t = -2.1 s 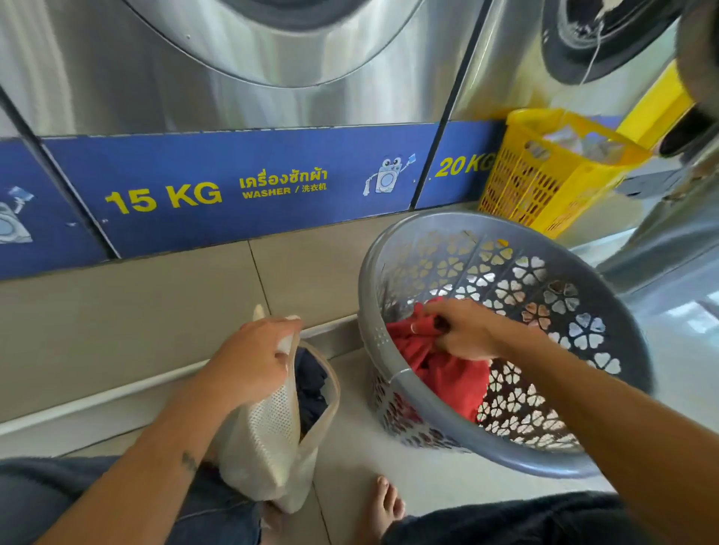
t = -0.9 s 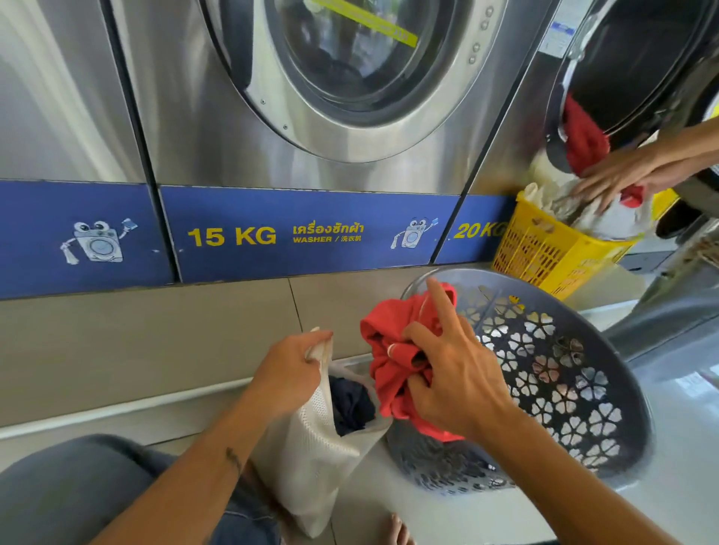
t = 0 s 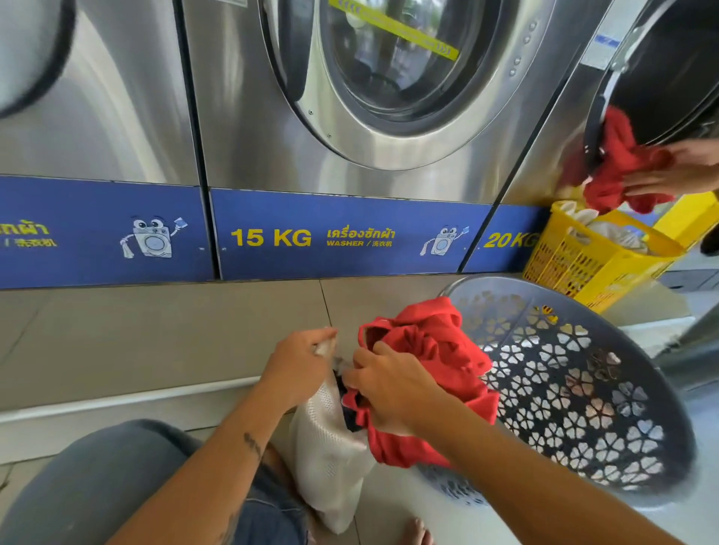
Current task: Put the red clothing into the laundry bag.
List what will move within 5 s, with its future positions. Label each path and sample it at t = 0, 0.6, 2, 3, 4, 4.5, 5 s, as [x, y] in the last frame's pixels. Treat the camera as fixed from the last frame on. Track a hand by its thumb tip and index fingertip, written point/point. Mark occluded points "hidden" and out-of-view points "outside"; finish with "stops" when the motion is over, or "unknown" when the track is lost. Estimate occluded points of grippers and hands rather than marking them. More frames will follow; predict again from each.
red garment: [436, 365] [368, 403] [332, 414] [325, 440] [333, 469] [321, 471] [323, 463]
cream mesh laundry bag: [329, 452] [303, 448] [298, 433] [288, 433] [290, 444] [282, 449] [278, 439]
left hand: [317, 358]/[340, 327] [309, 360]/[336, 332] [304, 355]/[328, 326] [284, 379]/[310, 345] [277, 389]/[318, 362] [273, 388]/[314, 360] [269, 387]/[310, 370]
right hand: [365, 399]/[344, 376] [333, 413]/[325, 387] [330, 389]/[321, 377] [345, 405]/[338, 383] [318, 438]/[312, 418] [320, 440]/[310, 399] [308, 430]/[299, 396]

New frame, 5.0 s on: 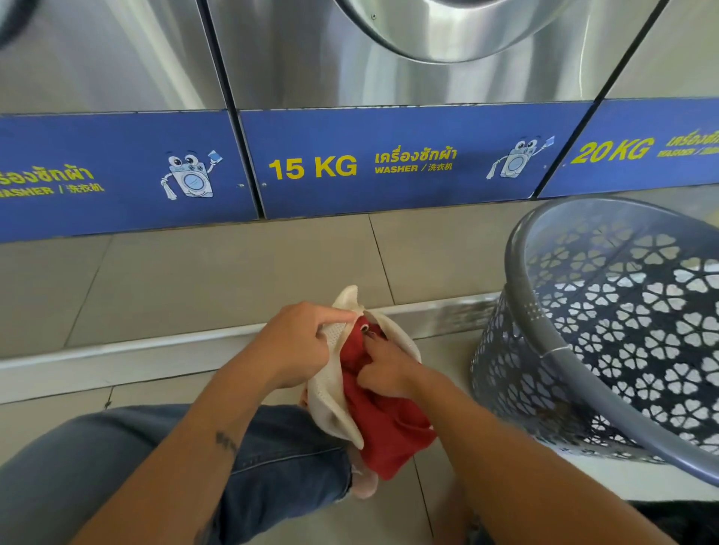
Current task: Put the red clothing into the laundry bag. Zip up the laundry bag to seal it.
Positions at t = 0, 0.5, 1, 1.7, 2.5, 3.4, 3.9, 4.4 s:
red garment: [380, 407] [391, 400] [379, 409] [363, 389] [349, 366] [384, 409] [377, 416] [379, 421]
cream mesh laundry bag: [331, 388] [337, 394] [336, 403] [400, 383] [350, 400] [366, 438] [361, 432] [359, 436]
left hand: [318, 333]/[361, 316] [331, 343]/[365, 327] [362, 363]/[349, 339] [336, 364]/[357, 344] [307, 336]/[319, 311] [342, 363]/[373, 340] [347, 377]/[360, 315] [344, 338]/[348, 354]
right hand: [362, 376]/[352, 340] [431, 389]/[414, 339] [425, 376]/[424, 367] [376, 417]/[385, 352] [373, 408]/[357, 361] [442, 392]/[423, 387] [391, 362]/[362, 343] [383, 364]/[386, 373]

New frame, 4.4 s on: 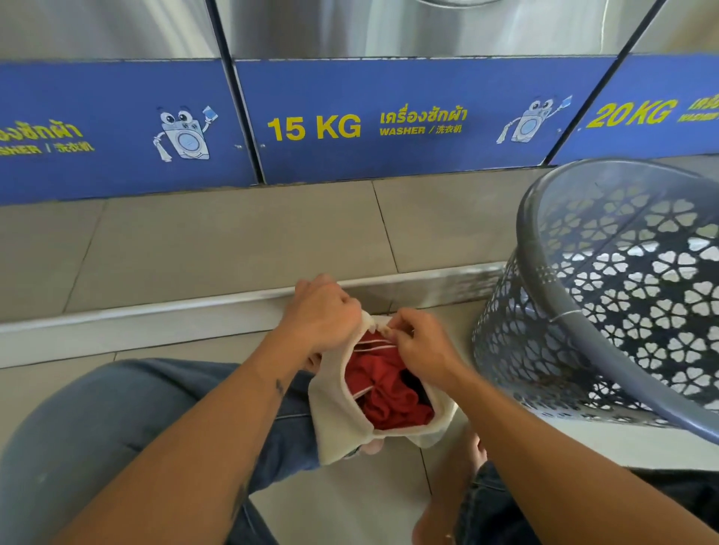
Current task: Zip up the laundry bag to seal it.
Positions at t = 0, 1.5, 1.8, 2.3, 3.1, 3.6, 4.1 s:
red garment: [382, 384] [410, 401] [407, 400] hidden hidden hidden hidden
cream mesh laundry bag: [362, 399] [374, 393] [370, 397] [371, 371] [384, 364] [377, 361] [374, 358]
left hand: [347, 303]/[351, 320] [363, 332]/[373, 312] [399, 353]/[401, 353] [359, 321]/[363, 319] [377, 359]/[390, 356] [376, 350]/[388, 346] [377, 351]/[387, 345]
right hand: [386, 330]/[389, 339] [435, 365]/[428, 372] [428, 372]/[421, 372] [423, 392]/[417, 390] [388, 402]/[385, 404] [371, 409]/[371, 407] [375, 395]/[371, 406]

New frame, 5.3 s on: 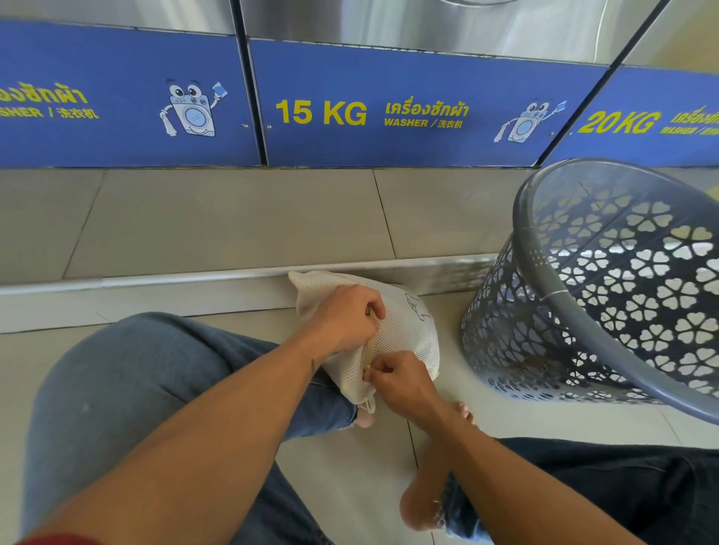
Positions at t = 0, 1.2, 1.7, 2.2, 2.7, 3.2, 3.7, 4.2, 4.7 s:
cream mesh laundry bag: [371, 334] [370, 328] [372, 330] [373, 329] [369, 327] [375, 326] [380, 328] [331, 356] [341, 356]
left hand: [375, 325]/[385, 320] [367, 311]/[378, 308] [364, 316]/[375, 311] [362, 312]/[371, 305] [349, 346]/[360, 316] [373, 342]/[377, 324] [356, 295]/[359, 301] [314, 350]/[277, 301] [306, 347]/[305, 312]
right hand: [373, 375]/[373, 386] [358, 393]/[357, 358] [358, 398]/[344, 359] [390, 418]/[371, 387] [355, 396]/[346, 398] [362, 364]/[363, 387] [401, 362]/[397, 364] [365, 355]/[391, 315] [374, 352]/[379, 309]

